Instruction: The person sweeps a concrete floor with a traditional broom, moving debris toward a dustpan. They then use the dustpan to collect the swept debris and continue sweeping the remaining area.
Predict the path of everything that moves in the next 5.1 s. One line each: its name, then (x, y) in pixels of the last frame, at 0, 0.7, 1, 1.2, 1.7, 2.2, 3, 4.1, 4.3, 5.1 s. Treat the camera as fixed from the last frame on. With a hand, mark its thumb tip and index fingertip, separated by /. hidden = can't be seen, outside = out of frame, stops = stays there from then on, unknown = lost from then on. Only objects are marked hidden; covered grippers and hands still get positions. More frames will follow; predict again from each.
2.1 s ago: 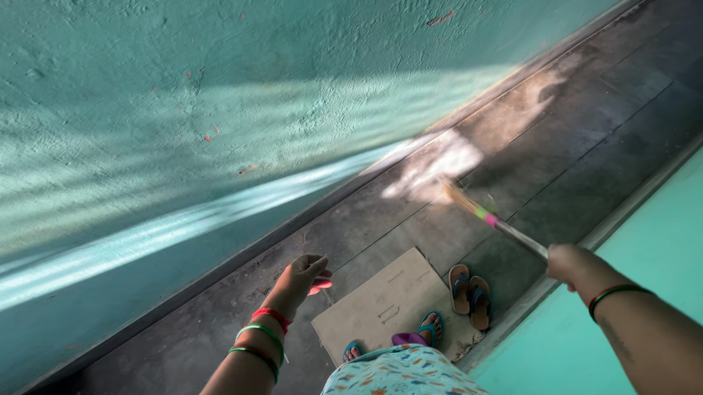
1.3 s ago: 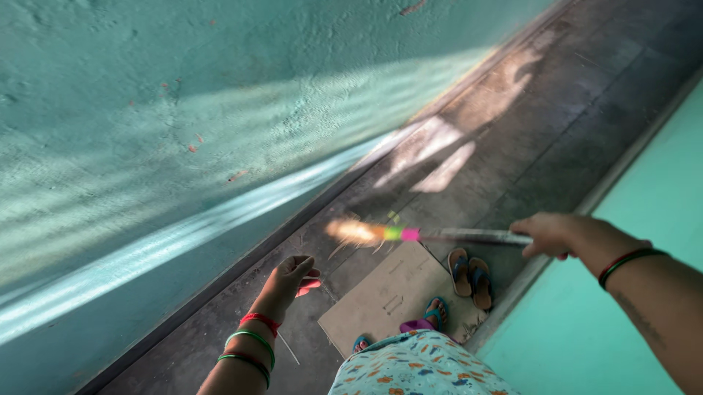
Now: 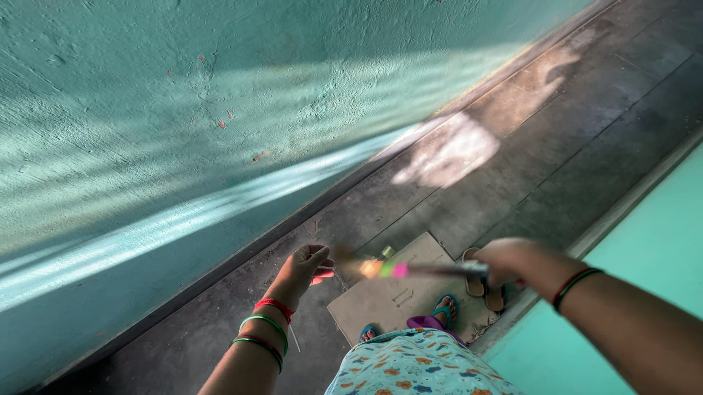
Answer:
grass broom with metal handle and pink cap: (409, 270) (467, 192) (426, 215) (379, 268) (406, 223) (375, 264) (371, 241) (368, 233) (370, 223) (338, 267)
left hand: (323, 249)/(328, 252) (329, 247)/(333, 251) (314, 250)/(317, 254) (308, 244)/(312, 248) (308, 246)/(314, 247) (291, 247)/(296, 248) (285, 255)/(290, 256) (279, 268)/(286, 269) (278, 267)/(284, 269) (231, 274)/(241, 275)
right hand: (496, 284)/(479, 265) (539, 230)/(541, 220) (493, 246)/(491, 232) (470, 270)/(458, 259) (480, 249)/(477, 236) (472, 263)/(463, 249) (461, 252)/(449, 234) (444, 224)/(428, 216) (452, 225)/(439, 212) (408, 267)/(399, 257)

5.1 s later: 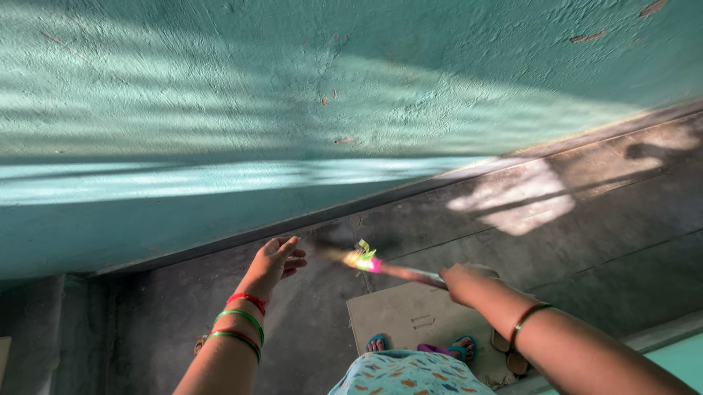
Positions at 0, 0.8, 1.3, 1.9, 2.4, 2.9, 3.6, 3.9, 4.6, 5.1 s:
grass broom with metal handle and pink cap: (384, 268) (374, 261) (411, 241) (505, 251) (497, 273) (495, 270) (504, 229) (464, 200) (225, 298) outside
pair of brown flip-flops with blue straps: (512, 353) (512, 353) (512, 353) (512, 353) (512, 353) (511, 332) (517, 313) (515, 285) (346, 230) (211, 283)
left hand: (293, 238)/(298, 242) (345, 253)/(337, 245) (462, 259)/(453, 252) (503, 259)/(494, 250) (492, 276)/(486, 274) (491, 274)/(484, 272) (504, 238)/(492, 234) (472, 210)/(456, 207) (244, 302)/(232, 309) outside
right hand: (454, 294)/(447, 281) (483, 256)/(470, 239) (560, 247)/(563, 235) (599, 325)/(579, 336) (543, 342)/(527, 355) (541, 326)/(522, 332) (562, 313)/(534, 310) (541, 260)/(525, 273) (337, 199)/(344, 211) (176, 261)/(193, 269)

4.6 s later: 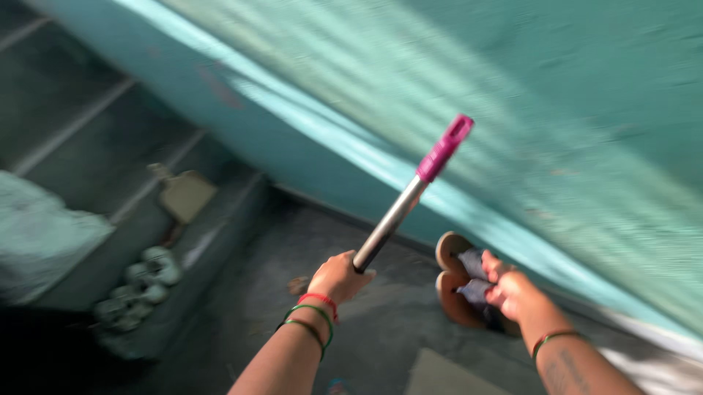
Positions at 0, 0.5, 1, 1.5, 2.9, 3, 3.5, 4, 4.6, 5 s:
grass broom with metal handle and pink cap: (362, 260) (181, 247) (98, 230) (36, 192) (82, 154) (78, 156) (71, 125) (119, 177) (190, 198) (202, 201)
pair of brown flip-flops with blue straps: (472, 283) (342, 242) (273, 201) (218, 183) (182, 144) stops
left hand: (373, 274)/(360, 271) (194, 257)/(184, 264) (112, 234)/(106, 245) (49, 196)/(44, 205) (87, 153)/(88, 161) (83, 155)/(84, 163) (76, 158)/(77, 169) (128, 193)/(128, 182) (181, 197)/(188, 190) (171, 188)/(179, 171)
right hand: (486, 251)/(483, 267) (335, 210)/(339, 223) (256, 172)/(263, 184) (201, 152)/(211, 165) (163, 149)/(165, 153) (144, 146)/(150, 150) (52, 146)/(37, 137) (150, 145)/(145, 139) (182, 209)/(203, 200) (201, 215)/(222, 219)

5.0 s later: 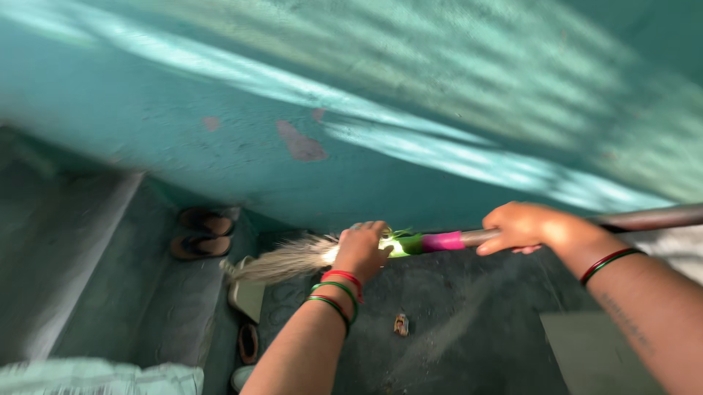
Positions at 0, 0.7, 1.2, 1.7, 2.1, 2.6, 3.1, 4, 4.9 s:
grass broom with metal handle and pink cap: (464, 239) (536, 342) (576, 379) outside outside outside outside outside (666, 390)
left hand: (392, 248)/(385, 228) (405, 303)/(400, 290) (458, 360)/(449, 344) outside outside/(485, 390) outside outside (464, 386)/(455, 375) (586, 362)/(566, 361)
right hand: (479, 251)/(500, 245) (578, 391)/(580, 372) outside outside outside outside outside outside outside

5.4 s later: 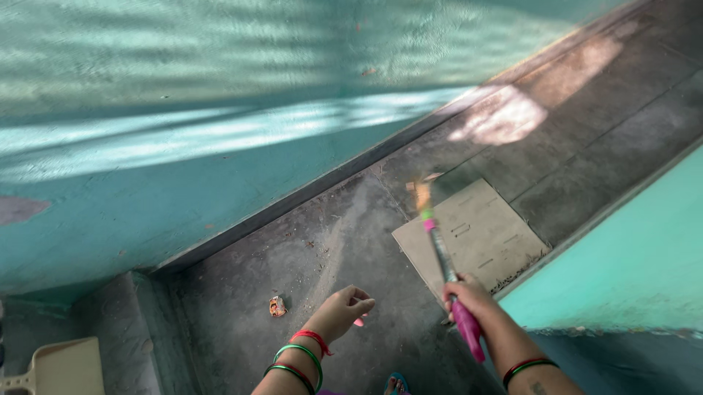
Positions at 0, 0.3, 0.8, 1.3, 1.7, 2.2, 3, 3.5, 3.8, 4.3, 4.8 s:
grass broom with metal handle and pink cap: (432, 232) (486, 213) (494, 237) (480, 253) (492, 247) (516, 224) (468, 223) (380, 138) (449, 209) (373, 126) (475, 235)
beige fringed doormat: (470, 239) (470, 239) (470, 239) (464, 252) (471, 241) (419, 214) (349, 194) (383, 200) (344, 190) (387, 177) (347, 216)
left hand: (371, 300)/(366, 301) (393, 265)/(389, 270) (413, 259)/(409, 262) (419, 266)/(408, 267) (433, 257)/(429, 266) (414, 188)/(409, 194) (357, 144)/(346, 142) (396, 151)/(388, 156) (349, 132)/(343, 141) (381, 168)/(373, 174) (348, 166)/(339, 171)
right hand: (444, 289)/(446, 280) (464, 271)/(476, 263) (460, 276)/(481, 272) (446, 286)/(451, 289) (459, 281)/(460, 285) (481, 275)/(482, 281) (444, 289)/(473, 291) (381, 267)/(397, 265) (430, 279)/(459, 281) (370, 271)/(373, 270) (450, 298)/(459, 303)

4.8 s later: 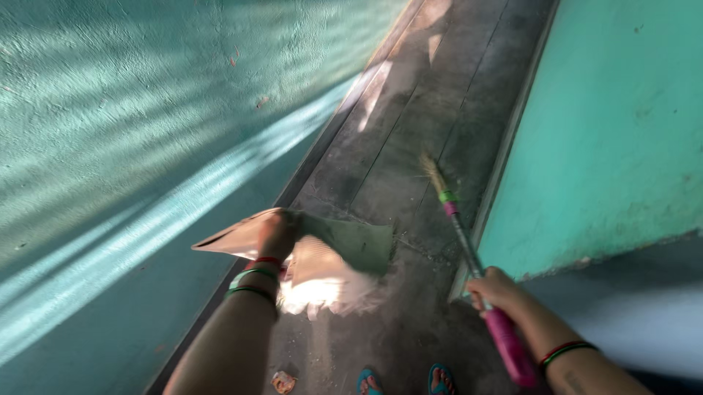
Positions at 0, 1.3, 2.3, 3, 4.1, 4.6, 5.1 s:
grass broom with metal handle and pink cap: (453, 216) (509, 370) outside outside outside outside (455, 370)
beige fringed doormat: (319, 258) (328, 380) (557, 165) outside outside outside hidden
left hand: (300, 211)/(291, 220) outside unknown
right hand: (464, 288)/(472, 287) outside outside outside outside outside (433, 384)/(432, 394)

